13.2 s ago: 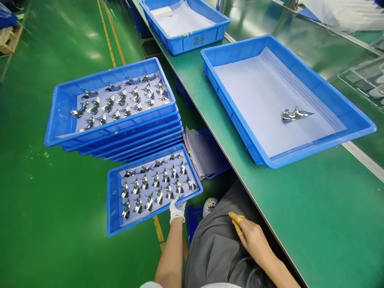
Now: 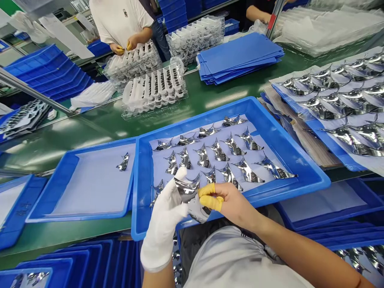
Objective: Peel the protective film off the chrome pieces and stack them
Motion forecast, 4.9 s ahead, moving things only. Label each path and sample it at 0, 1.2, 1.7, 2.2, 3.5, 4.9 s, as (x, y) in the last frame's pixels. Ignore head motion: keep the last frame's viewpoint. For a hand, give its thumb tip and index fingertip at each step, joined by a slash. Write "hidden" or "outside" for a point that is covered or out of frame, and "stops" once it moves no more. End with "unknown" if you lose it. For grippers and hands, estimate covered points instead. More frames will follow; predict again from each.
pointed chrome piece: (191, 194) (196, 211) (198, 210) (193, 209) (194, 213) (194, 202)
left hand: (184, 191)/(179, 173) (187, 186)/(188, 176) (190, 179)/(185, 191) (186, 180)/(188, 174) (193, 182)/(205, 181) (184, 193)/(179, 180)
right hand: (197, 201)/(200, 205) (199, 205)/(207, 212) (198, 199)/(202, 209) (199, 198)/(204, 206) (194, 212)/(201, 216) (206, 211)/(200, 210)

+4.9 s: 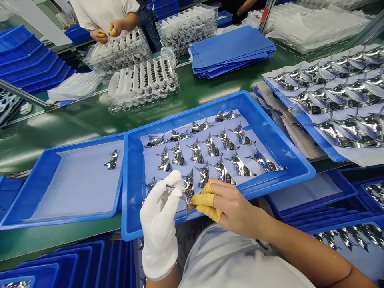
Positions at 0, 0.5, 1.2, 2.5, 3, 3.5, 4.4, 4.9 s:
pointed chrome piece: (186, 198) (184, 201) (195, 194) (195, 205) (190, 203) (187, 209) (188, 203) (191, 203)
left hand: (176, 189)/(171, 176) (160, 185)/(172, 183) (176, 187)/(181, 178) (185, 175)/(184, 184) (176, 177)/(183, 168) (187, 177)/(202, 175) (178, 197)/(172, 177) unknown
right hand: (199, 206)/(192, 206) (203, 203)/(205, 214) (201, 195)/(206, 201) (197, 191)/(196, 203) (193, 198)/(201, 205) (188, 212)/(196, 214) (197, 207)/(201, 210) (196, 196)/(200, 203)

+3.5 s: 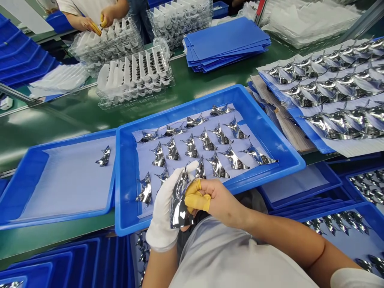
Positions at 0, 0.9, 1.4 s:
left hand: (180, 170)/(196, 168) (171, 190)/(165, 171) unknown
right hand: (180, 204)/(189, 206) (190, 198)/(194, 202) (189, 188)/(193, 195)

